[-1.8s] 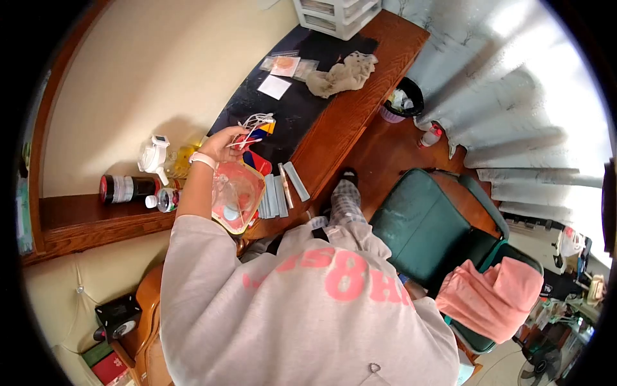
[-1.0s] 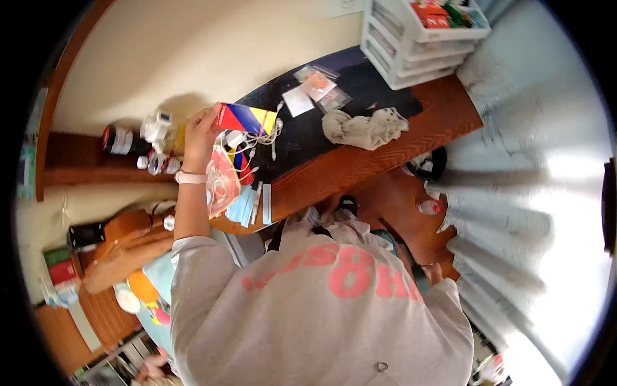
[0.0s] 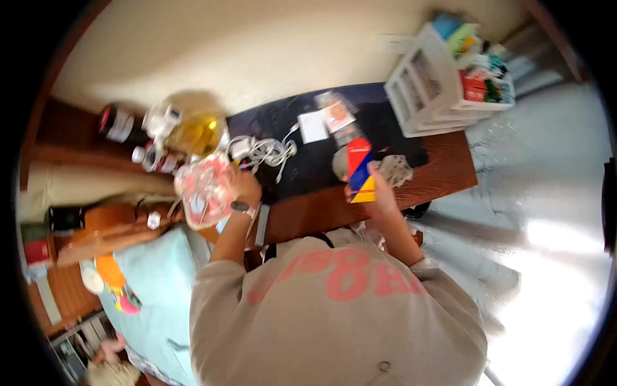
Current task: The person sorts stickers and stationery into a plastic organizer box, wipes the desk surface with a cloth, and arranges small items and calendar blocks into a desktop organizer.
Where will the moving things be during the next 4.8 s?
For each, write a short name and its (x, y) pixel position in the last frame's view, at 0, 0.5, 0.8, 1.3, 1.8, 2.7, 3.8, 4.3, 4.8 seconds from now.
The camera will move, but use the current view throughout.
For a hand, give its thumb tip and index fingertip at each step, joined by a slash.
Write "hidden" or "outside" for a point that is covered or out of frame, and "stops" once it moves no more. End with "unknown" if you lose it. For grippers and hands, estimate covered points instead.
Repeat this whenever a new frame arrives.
red, blue and yellow stationery pack: (361, 171) (390, 169) (375, 159) (376, 158) (335, 184) (416, 198) (484, 133) (471, 136) (470, 135)
pair of red, blue and yellow stationery packs: (272, 176) (288, 171) (312, 166) (286, 152) (337, 163) (416, 194) (488, 130) hidden hidden
short white cable: (275, 153) (275, 153) (310, 171) (350, 131) stops
left hand: (250, 181)/(244, 179) (278, 176)/(268, 170) (303, 168)/(304, 153) (288, 168)/(286, 148) (322, 155)/(330, 168) (429, 196)/(429, 173) (485, 131)/(488, 109) (485, 138)/(483, 98) (484, 134)/(481, 98)
right hand: (371, 163)/(352, 169) (394, 166)/(382, 166) (378, 159)/(367, 154) (377, 160)/(369, 151) (348, 184)/(327, 169) (410, 219)/(406, 181) (491, 113)/(489, 104) (494, 102)/(492, 89) (488, 87)/(487, 73)

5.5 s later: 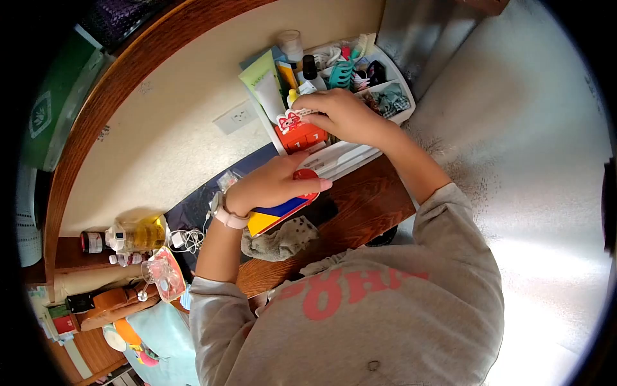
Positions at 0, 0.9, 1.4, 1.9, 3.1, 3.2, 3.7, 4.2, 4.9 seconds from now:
red, blue and yellow stationery pack: (281, 205) (238, 195) (223, 183) (281, 234) hidden hidden (287, 226) (281, 224) (299, 121)
pair of red, blue and yellow stationery packs: (288, 208) (250, 195) (233, 177) (281, 227) hidden hidden hidden (279, 218) (294, 102)
red block calendar with pink cartoon figure: (301, 133) (306, 139) (305, 130) (308, 120) (339, 183) (338, 185) (340, 192) (362, 206) (377, 200)
left hand: (327, 187)/(315, 160) (252, 146)/(262, 148) (198, 134)/(212, 141) (280, 210)/(269, 207) (320, 218)/(338, 202) (316, 223)/(335, 206) (297, 225)/(306, 202) (285, 220)/(263, 215) (304, 127)/(292, 83)
right hand: (305, 119)/(297, 107) (310, 127)/(302, 117) (311, 115)/(305, 102) (319, 95)/(316, 87) (363, 159)/(355, 149) (360, 162)/(352, 152) (367, 171)/(361, 159) (387, 187)/(382, 175) (404, 180)/(400, 165)

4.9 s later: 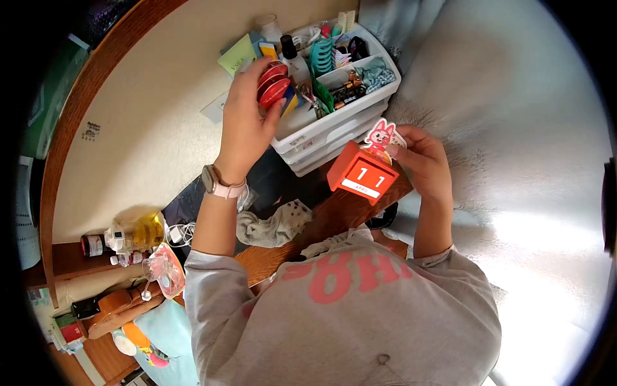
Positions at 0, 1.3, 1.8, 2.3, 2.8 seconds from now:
red, blue and yellow stationery pack: (278, 95) (264, 85) (266, 91) stops
red block calendar with pink cartoon figure: (365, 170) (288, 116) stops
left hand: (283, 100)/(266, 58) (259, 90)/(261, 62) (226, 157)/(219, 132) (236, 293)/(219, 296) (211, 297)/(179, 294)
right hand: (391, 145)/(386, 131) (293, 102)/(282, 91) (325, 93)/(327, 70) (303, 213)/(298, 202) (262, 255)/(257, 245)

